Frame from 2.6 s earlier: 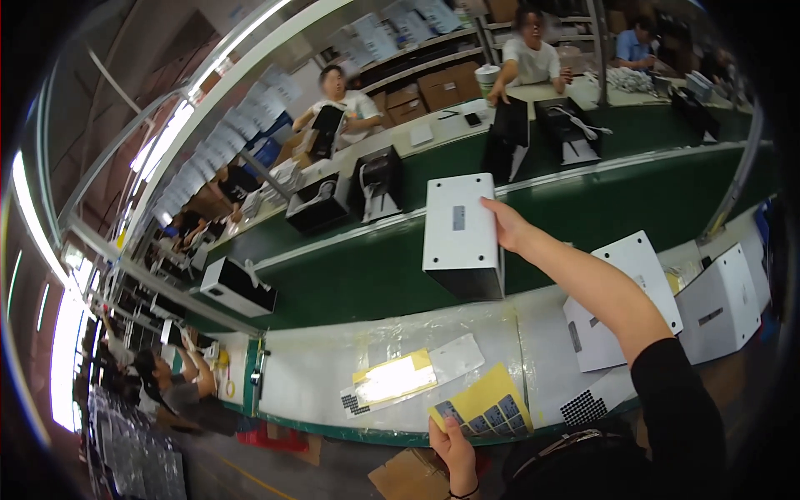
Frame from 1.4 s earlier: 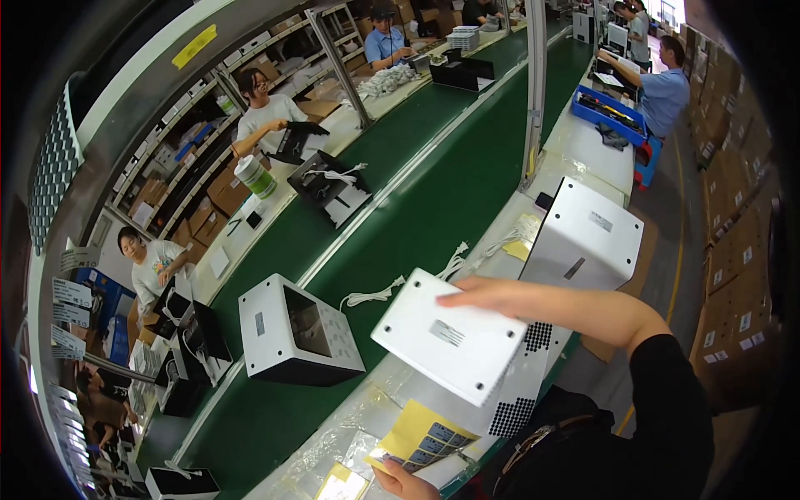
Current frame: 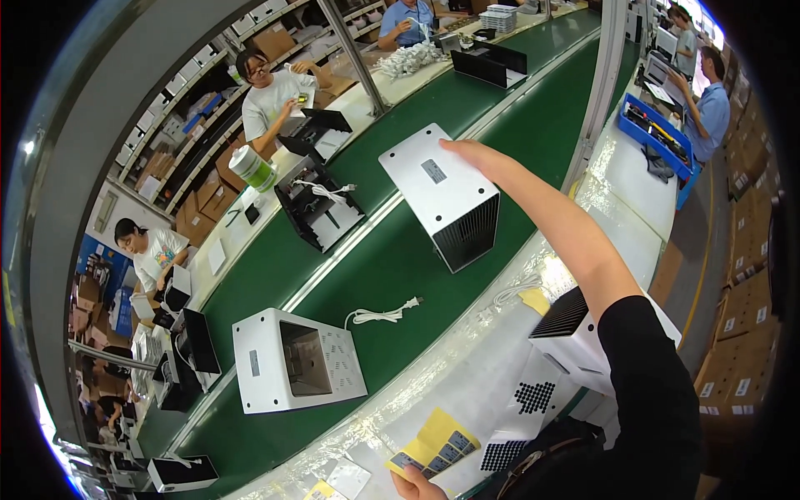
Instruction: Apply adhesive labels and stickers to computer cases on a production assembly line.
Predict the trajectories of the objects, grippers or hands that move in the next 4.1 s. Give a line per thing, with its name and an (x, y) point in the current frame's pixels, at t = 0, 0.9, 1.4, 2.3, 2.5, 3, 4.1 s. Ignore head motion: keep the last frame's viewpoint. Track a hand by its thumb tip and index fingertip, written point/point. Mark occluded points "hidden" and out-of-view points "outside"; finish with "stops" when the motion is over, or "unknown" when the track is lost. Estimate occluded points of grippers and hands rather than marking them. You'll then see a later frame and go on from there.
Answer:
white and black computer case: (441, 197) (473, 175) stops
white and black computer case: (578, 340) (578, 340) (594, 355) outside (244, 475) (218, 426) (264, 465)
yellow sheet of silver labels: (435, 449) outside outside outside outside outside (509, 391)
left hand: (406, 465)/(397, 456) (427, 492)/(421, 479) outside outside outside outside (498, 470)/(485, 460)
right hand: (439, 142)/(436, 157) (651, 273)/(646, 260) (609, 336)/(593, 323) (246, 482)/(255, 474) (210, 437)/(216, 433) (203, 389)/(204, 387) (544, 355)/(553, 343)

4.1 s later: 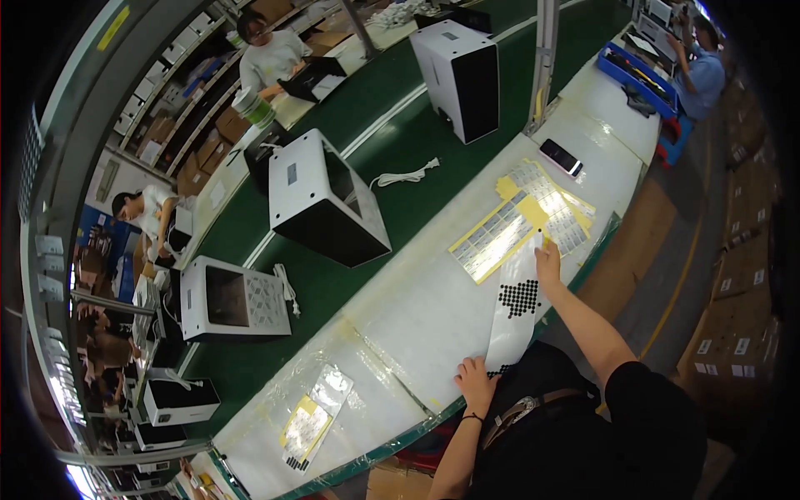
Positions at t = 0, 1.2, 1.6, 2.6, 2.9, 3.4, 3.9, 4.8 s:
partly used strip of black dot stickers: (516, 309) (457, 311) (472, 320) stops
full strip of black dot stickers: hidden hidden hidden hidden hidden hidden (373, 363) (501, 322)
left hand: (496, 378)/(481, 365) (461, 355)/(439, 342) (453, 348)/(442, 333) unknown
right hand: (532, 251)/(540, 241) (502, 263)/(505, 265) (543, 278)/(548, 274) (462, 267)/(463, 262) (435, 254)/(435, 250) (219, 55)/(158, 165) (336, 267)/(321, 273) (536, 317)/(530, 312)

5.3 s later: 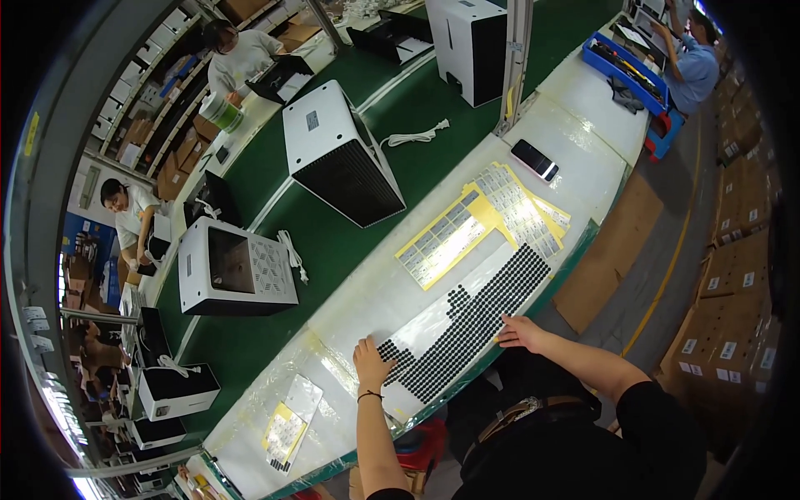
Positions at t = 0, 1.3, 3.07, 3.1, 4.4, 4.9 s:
yellow sheet of silver labels: (445, 239) (445, 239) (376, 348) (377, 360) (342, 458) (344, 460)
partly used strip of black dot stickers: (442, 312) (409, 306) (423, 370) stops
left hand: (394, 361)/(371, 336) (359, 381)/(349, 375) (377, 351)/(350, 330) (377, 357)/(349, 337) (356, 442)/(340, 434) (359, 447)/(345, 442)
right hand: (504, 315)/(503, 325) (475, 251)/(471, 245) (381, 348)/(379, 344) (380, 355)/(377, 350) (349, 461)/(328, 448) (354, 464)/(332, 447)

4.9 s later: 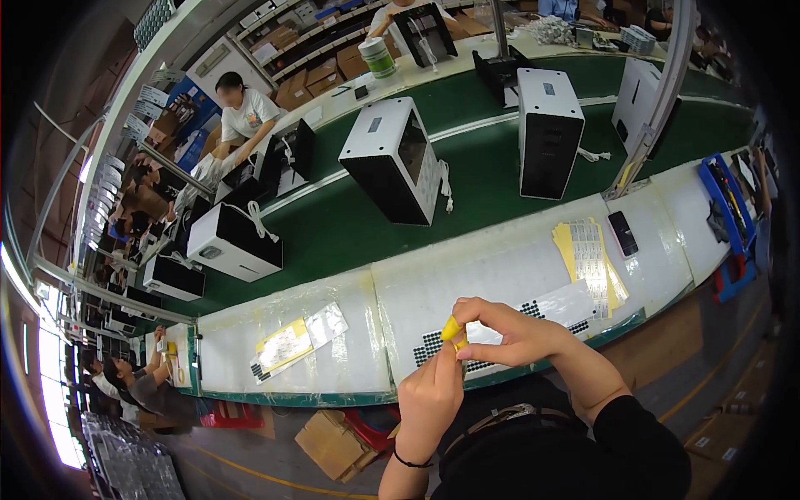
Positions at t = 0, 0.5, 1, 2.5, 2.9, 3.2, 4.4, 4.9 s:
yellow sheet of silver labels: (459, 350) (467, 374) (463, 362) (463, 379) (447, 375) (489, 278) (541, 286) (541, 286)
small silver label: hidden (438, 356) (435, 338) (436, 357) (414, 362) (309, 358) (379, 365) (399, 363)
left hand: (454, 357)/(446, 343) (442, 358)/(435, 359) (457, 352)/(423, 318) (437, 357)/(425, 336) (390, 357)/(359, 344) (297, 357)/(262, 346) (367, 347)/(350, 330) (387, 340)/(372, 322)
right hand: (461, 361)/(449, 334) (462, 353)/(461, 340) (456, 353)/(455, 330) (460, 368)/(463, 342) (463, 355)/(467, 329) (555, 239)/(565, 224) (539, 413)/(518, 403) (539, 405)/(529, 392)

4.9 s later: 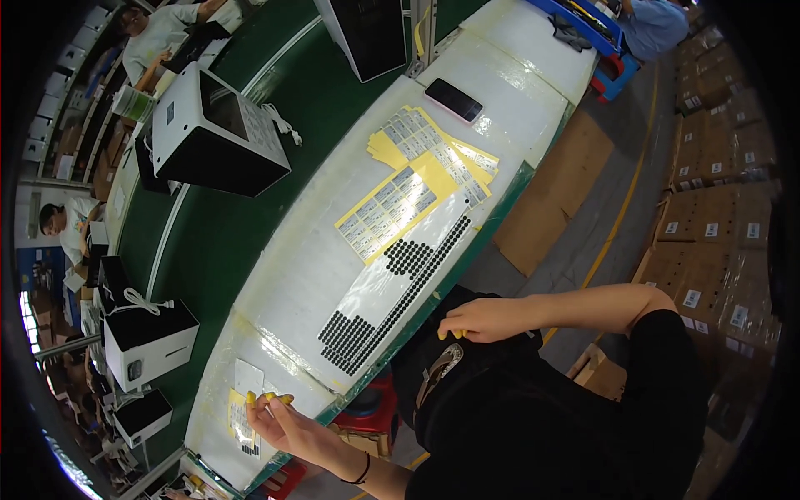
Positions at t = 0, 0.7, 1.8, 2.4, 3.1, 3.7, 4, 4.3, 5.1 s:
small silver label: (298, 412) (313, 391) (286, 413) (289, 400) (290, 393) (292, 390) (302, 388) (286, 396) (261, 423)
left hand: (270, 405)/(249, 396) (282, 386)/(263, 378) (266, 402)/(252, 396) (271, 391)/(260, 386) (273, 384)/(261, 379) (276, 381)/(266, 374) (287, 381)/(278, 374) (271, 388)/(262, 382) (244, 425)/(221, 419)
right hand: (467, 338)/(446, 334) (524, 344)/(526, 339) (390, 387)/(375, 371) (395, 420)/(386, 416) (387, 412)/(385, 406) (357, 374)/(355, 367) (388, 383)/(386, 379) (385, 382)/(379, 375) (253, 397)/(270, 406)

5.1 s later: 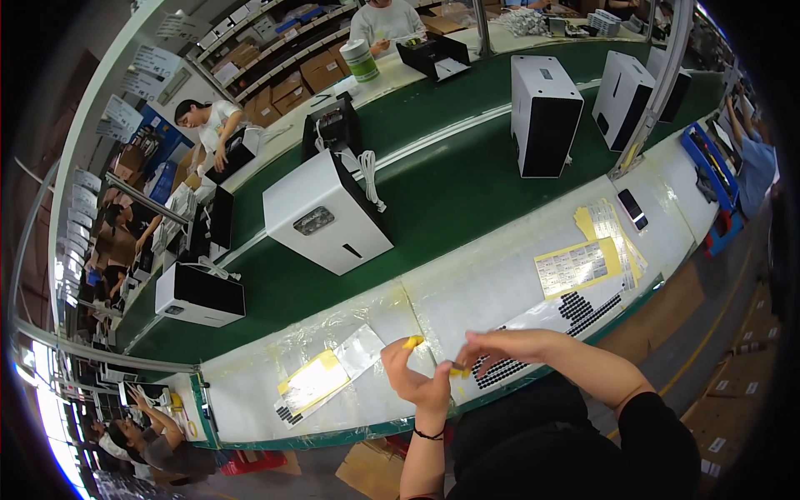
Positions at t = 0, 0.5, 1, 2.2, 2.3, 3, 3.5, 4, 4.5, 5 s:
white and black computer case: (325, 214) (325, 214) (325, 214) (361, 181) (370, 174) (453, 254) (485, 234) (514, 266) (554, 218) (554, 218)
small silver label: (458, 367) (484, 351) (507, 319) (472, 178) (466, 184) (477, 176) (485, 169) (498, 179) (517, 214) (549, 286)
left hand: (451, 357)/(413, 344) (502, 362)/(457, 348) (513, 344)/(469, 330) (323, 195)/(305, 219) (335, 196)/(313, 211) (405, 283)/(405, 277) (486, 319)/(467, 291) (510, 344)/(478, 310) (557, 299)/(495, 261) (539, 305)/(483, 318)
right hand: (466, 337)/(459, 360) (492, 342)/(482, 347) (506, 310)/(502, 307) (483, 168)/(481, 174) (468, 162)/(470, 179) (488, 217)/(495, 228) (510, 174)/(487, 177) (510, 180)/(507, 169) (578, 252)/(546, 231) (562, 301)/(552, 274)

